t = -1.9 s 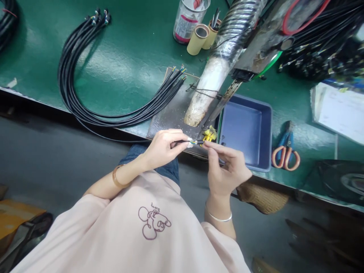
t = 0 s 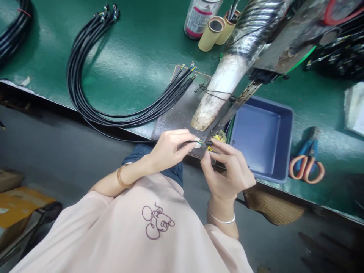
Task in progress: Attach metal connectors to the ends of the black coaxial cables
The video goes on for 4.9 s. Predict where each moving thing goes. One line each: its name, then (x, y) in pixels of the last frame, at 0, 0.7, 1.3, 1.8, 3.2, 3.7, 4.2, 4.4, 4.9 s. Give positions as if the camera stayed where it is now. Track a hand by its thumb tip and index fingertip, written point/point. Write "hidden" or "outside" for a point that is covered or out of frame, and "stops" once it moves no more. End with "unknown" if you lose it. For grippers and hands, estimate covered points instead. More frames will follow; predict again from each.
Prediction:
small dark metal connector: (209, 143) (205, 160) (204, 151) (197, 154) (202, 152) (207, 147) (209, 143) stops
thin silver solder wire: (230, 129) (230, 134) (234, 137) (219, 138) (228, 134) (232, 132) (233, 128) (233, 126) (233, 125)
left hand: (196, 143)/(197, 147) (199, 161)/(197, 159) (190, 153)/(193, 155) (192, 155)/(188, 157) (198, 155)/(193, 155) (197, 146)/(194, 148) stops
right hand: (203, 151)/(204, 158) (205, 157)/(205, 169) (205, 155)/(206, 149) (196, 154)/(196, 158) (203, 152)/(199, 153) (216, 156)/(219, 155) (206, 150)/(206, 156) stops

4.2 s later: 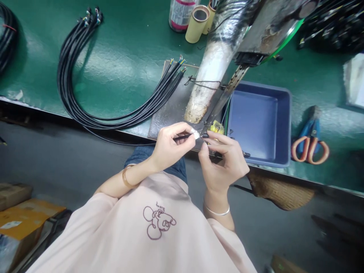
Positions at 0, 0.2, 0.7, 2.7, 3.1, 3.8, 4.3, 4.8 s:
black coaxial cable: (88, 130) (89, 131) (89, 129) (95, 128) (100, 135) stops
black coaxial cable: hidden hidden hidden hidden hidden (118, 116) (102, 144) (100, 142)
small dark metal connector: (205, 136) (205, 136) (204, 136) (185, 94) stops
thin silver solder wire: (227, 118) (227, 115) (227, 114) (280, 127) (257, 106) (258, 108) (261, 114) (229, 118)
left hand: (195, 137)/(193, 141) (195, 136)/(192, 141) (193, 137)/(192, 143) (149, 100)/(153, 94) (148, 103)/(153, 98) (142, 73)/(129, 76) (205, 167)/(202, 173) (197, 151)/(196, 151)
right hand: (203, 143)/(203, 149) (202, 144)/(203, 150) (201, 142)/(202, 148) (258, 166)/(257, 169) (235, 142)/(242, 149) (237, 150)/(244, 150) (241, 138)/(248, 147) (211, 150)/(212, 150)

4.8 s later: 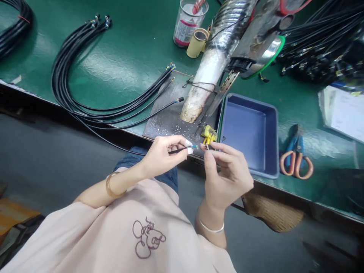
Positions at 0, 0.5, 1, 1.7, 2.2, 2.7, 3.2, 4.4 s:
small dark metal connector: (204, 147) (196, 148) (195, 143) (196, 142) (197, 140) (198, 137) (197, 137) (198, 142)
left hand: (191, 152)/(189, 153) (190, 149)/(187, 148) (191, 147)/(186, 149) (192, 146)/(186, 149) (193, 142)/(187, 147) (193, 138)/(190, 145) (192, 138)/(190, 144) (190, 146)/(187, 148)
right hand: (204, 152)/(205, 152) (198, 155)/(197, 155) (195, 149)/(197, 151) (199, 149)/(201, 151) (194, 146)/(196, 151) (194, 144)/(195, 148) (195, 143)/(196, 148) (197, 148)/(198, 150)

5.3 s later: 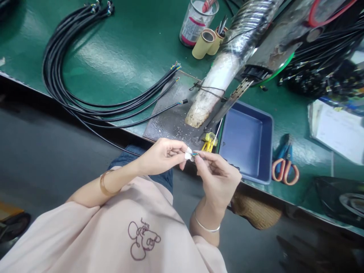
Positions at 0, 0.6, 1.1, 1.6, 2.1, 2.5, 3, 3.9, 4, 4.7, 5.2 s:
small dark metal connector: (196, 154) (195, 155) (193, 155) (196, 157) (197, 155) (195, 156) (198, 154) (199, 144) stops
thin silver solder wire: (218, 133) (223, 133) (227, 133) (218, 134) (216, 133) (215, 132) (218, 133) (222, 129) stops
left hand: (191, 158)/(189, 163) (183, 175)/(176, 178) (187, 160)/(185, 160) (192, 165)/(188, 165) (191, 162)/(187, 161) (189, 162)/(186, 162) (190, 158)/(187, 160) (191, 148)/(188, 151) stops
right hand: (195, 156)/(194, 155) (190, 167)/(190, 173) (193, 158)/(190, 158) (194, 157)/(192, 157) (194, 155)/(197, 155) (193, 158)/(197, 156) (196, 155)/(195, 153) (197, 150)/(198, 157) (198, 150)/(200, 156) (199, 149)/(199, 157) (196, 152)/(198, 161)

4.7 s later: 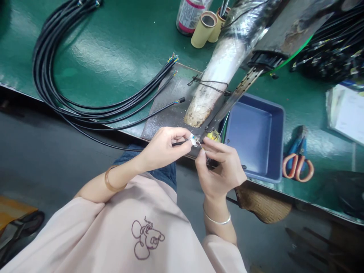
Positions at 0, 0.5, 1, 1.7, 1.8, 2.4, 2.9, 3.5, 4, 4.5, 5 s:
black coaxial cable: (76, 128) (77, 130) (76, 130) (75, 130) (75, 130) (66, 135) (74, 131) (75, 130) stops
small dark metal connector: (201, 142) (199, 143) (201, 141) (200, 143) (201, 141) (177, 130) (199, 147) (201, 141) (200, 143) (201, 144) (201, 140)
thin silver solder wire: (224, 126) (227, 127) (223, 125) (223, 124) (223, 124) (224, 137) (222, 127) (223, 126) stops
left hand: (191, 145)/(189, 149) (191, 147)/(186, 151) (191, 144)/(188, 149) (192, 145)/(187, 146) (193, 143)/(188, 145) (170, 138)/(166, 149) (185, 148)/(185, 152) (188, 145)/(189, 150) (188, 145)/(188, 150) (189, 147)/(191, 152) (189, 145)/(191, 150)
right hand: (200, 148)/(201, 157) (197, 152)/(200, 163) (199, 148)/(200, 153) (198, 150)/(200, 154) (199, 148)/(201, 152) (224, 154)/(230, 160) (198, 151)/(199, 155) (199, 147)/(202, 151) (197, 150)/(199, 157) (198, 149)/(199, 155) (199, 145)/(200, 150)

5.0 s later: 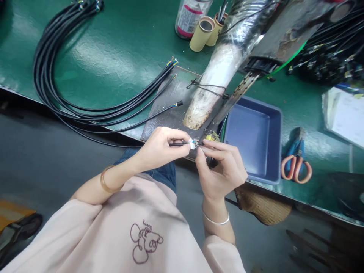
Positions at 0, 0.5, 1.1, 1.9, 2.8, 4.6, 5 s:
black coaxial cable: (75, 130) (75, 130) (76, 130) (76, 131) (76, 132) (70, 132) (71, 141)
small dark metal connector: (200, 143) (200, 142) (198, 145) (201, 142) (200, 144) (195, 186) (197, 160)
left hand: (189, 147)/(190, 152) (190, 147)/(189, 153) (189, 149)/(186, 153) (191, 146)/(188, 151) (192, 147)/(186, 154) (186, 181)/(184, 186) (186, 162)/(184, 165)

